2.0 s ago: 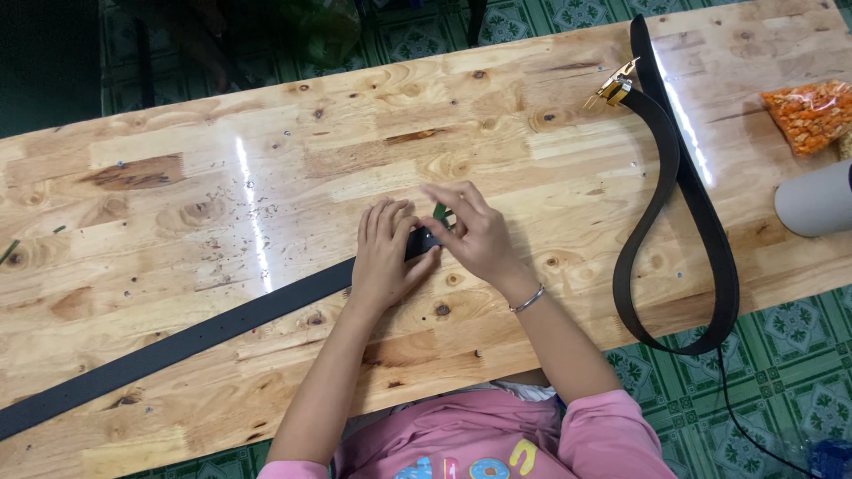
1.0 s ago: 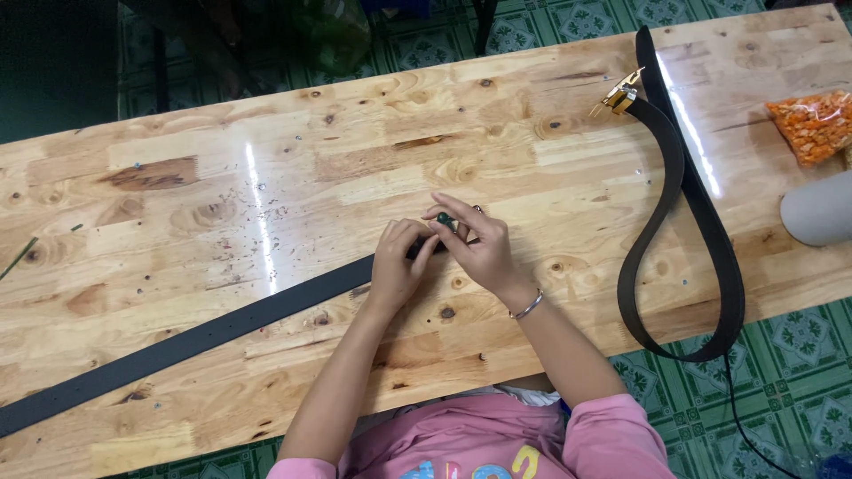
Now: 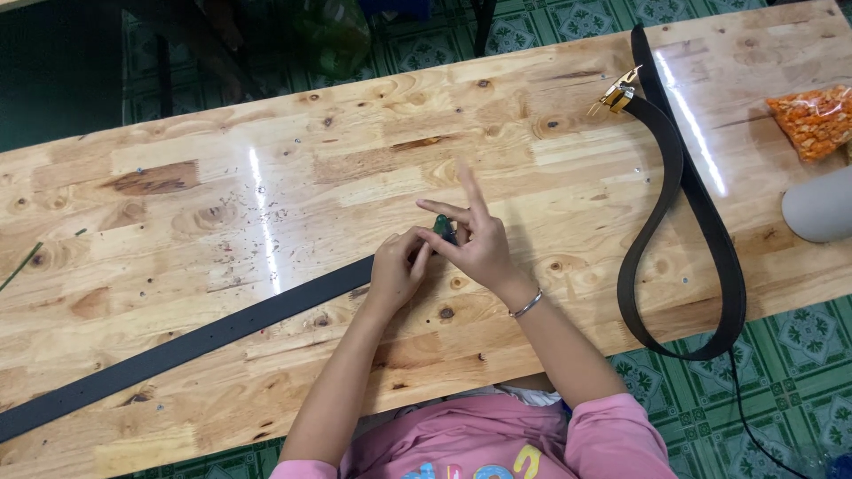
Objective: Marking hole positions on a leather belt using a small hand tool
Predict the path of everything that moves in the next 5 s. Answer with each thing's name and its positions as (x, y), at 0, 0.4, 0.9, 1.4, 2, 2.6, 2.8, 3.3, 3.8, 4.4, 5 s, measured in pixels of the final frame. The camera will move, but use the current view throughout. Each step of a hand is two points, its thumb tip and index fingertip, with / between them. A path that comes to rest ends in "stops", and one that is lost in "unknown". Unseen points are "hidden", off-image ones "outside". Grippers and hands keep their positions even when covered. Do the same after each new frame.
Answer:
left hand: (428, 244)/(430, 245) (433, 243)/(436, 238) (433, 246)/(436, 243) (426, 251)/(436, 239) (427, 248)/(434, 241) (433, 244)/(437, 240) (435, 240)/(436, 240) (439, 240)/(433, 236) (430, 233)/(432, 222) stops
right hand: (424, 231)/(464, 164) (430, 227)/(420, 192) (431, 232)/(448, 169) (423, 251)/(460, 162) (423, 251)/(448, 167) (431, 235)/(422, 206) (423, 232)/(422, 210) (426, 227)/(438, 219) (432, 222)/(421, 208) (425, 225)/(414, 213) (430, 223)/(425, 216)

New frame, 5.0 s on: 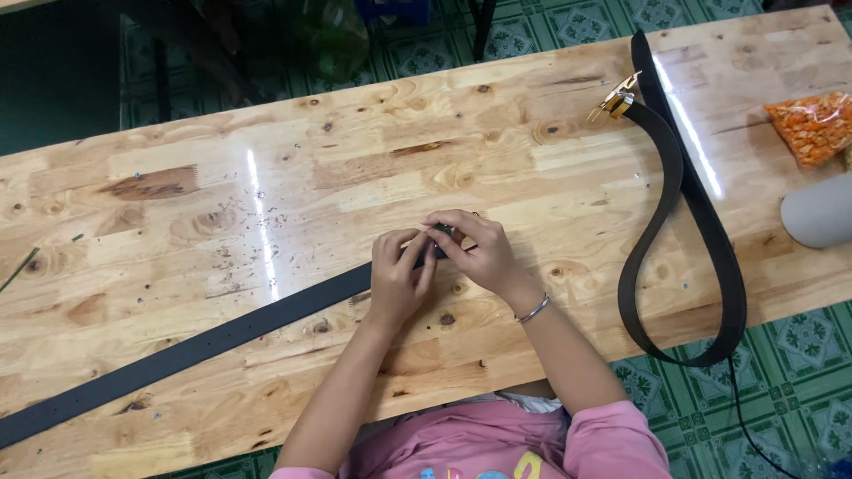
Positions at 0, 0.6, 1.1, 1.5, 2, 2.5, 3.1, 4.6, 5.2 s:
left hand: (430, 248)/(430, 233) (367, 220)/(353, 252) (373, 221)/(367, 257) (372, 232)/(366, 245) (442, 264)/(428, 231) (444, 262)/(428, 237) (447, 260)/(434, 234) (451, 264)/(433, 231) (446, 262)/(431, 220)
right hand: (432, 230)/(426, 223) (442, 225)/(427, 212) (441, 226)/(425, 205) (437, 223)/(430, 205) (440, 226)/(435, 209) (438, 225)/(436, 191) (443, 224)/(424, 195) (436, 225)/(431, 211) (431, 229)/(429, 211)

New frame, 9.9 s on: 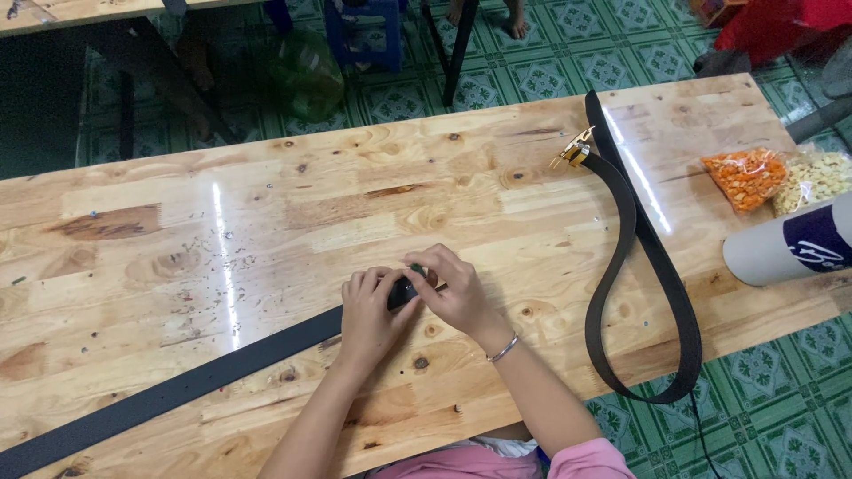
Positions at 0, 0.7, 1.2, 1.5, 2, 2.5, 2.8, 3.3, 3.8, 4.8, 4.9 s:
small green-handled screwdriver: (417, 270) (412, 270) (413, 268) (416, 270) (419, 263) (416, 266) (409, 269) (410, 272) (412, 267) (421, 253) (422, 253)
right hand: (407, 272)/(401, 256) (413, 270)/(399, 251) (414, 269)/(400, 245) (409, 271)/(407, 253) (419, 265)/(414, 243) (412, 268)/(407, 250) (403, 276)/(399, 253) (401, 277)/(394, 255) (404, 273)/(399, 250) (420, 262)/(415, 233) (419, 262)/(416, 233)

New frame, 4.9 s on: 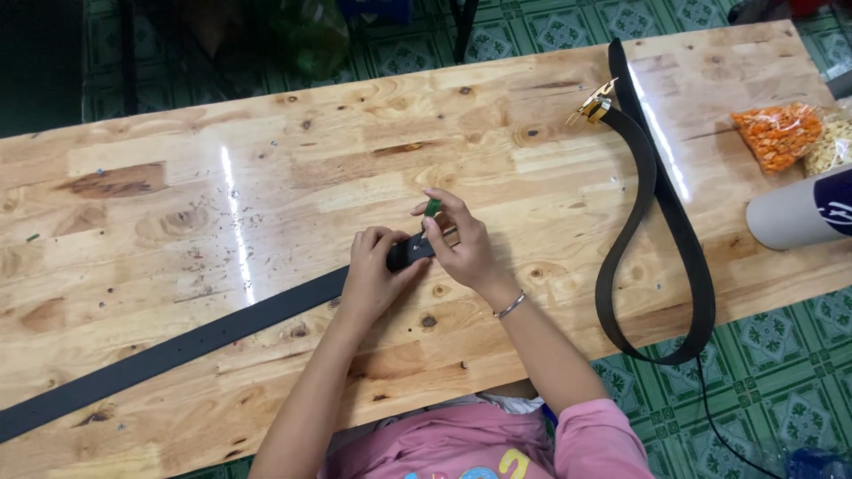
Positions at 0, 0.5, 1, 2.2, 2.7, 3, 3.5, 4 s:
small green-handled screwdriver: (431, 210) (423, 221) (418, 225) (419, 229) (420, 234) (414, 228) (412, 229) (406, 232)
right hand: (428, 220)/(425, 189) (418, 228)/(411, 203) (411, 233)/(406, 210) (416, 229)/(403, 215) (409, 232)/(403, 219) (411, 230)/(396, 210) (413, 232)/(396, 211) (402, 236)/(388, 219)

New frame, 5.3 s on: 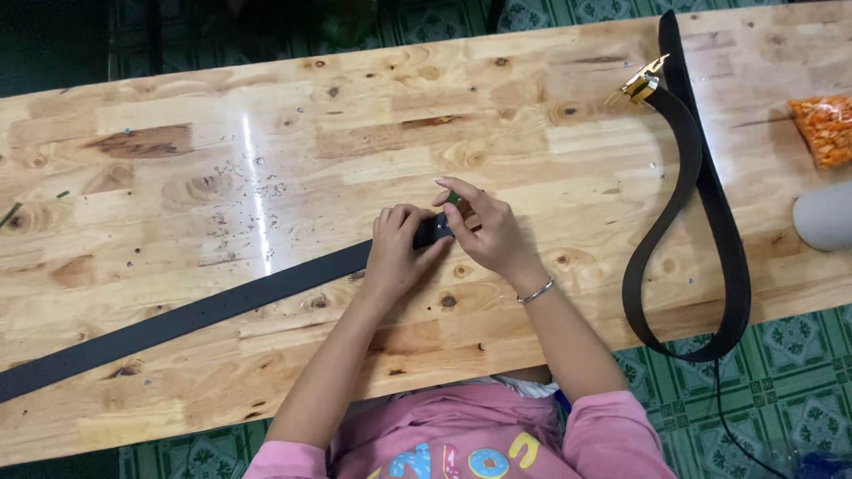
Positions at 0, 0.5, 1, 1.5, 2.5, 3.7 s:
small green-handled screwdriver: (451, 201) (453, 201) (434, 211) (452, 202) stops
right hand: (446, 204)/(438, 180) (446, 204)/(439, 182) (433, 216)/(423, 200) (448, 201)/(442, 183) (447, 203)/(440, 179) (451, 202)/(436, 173)

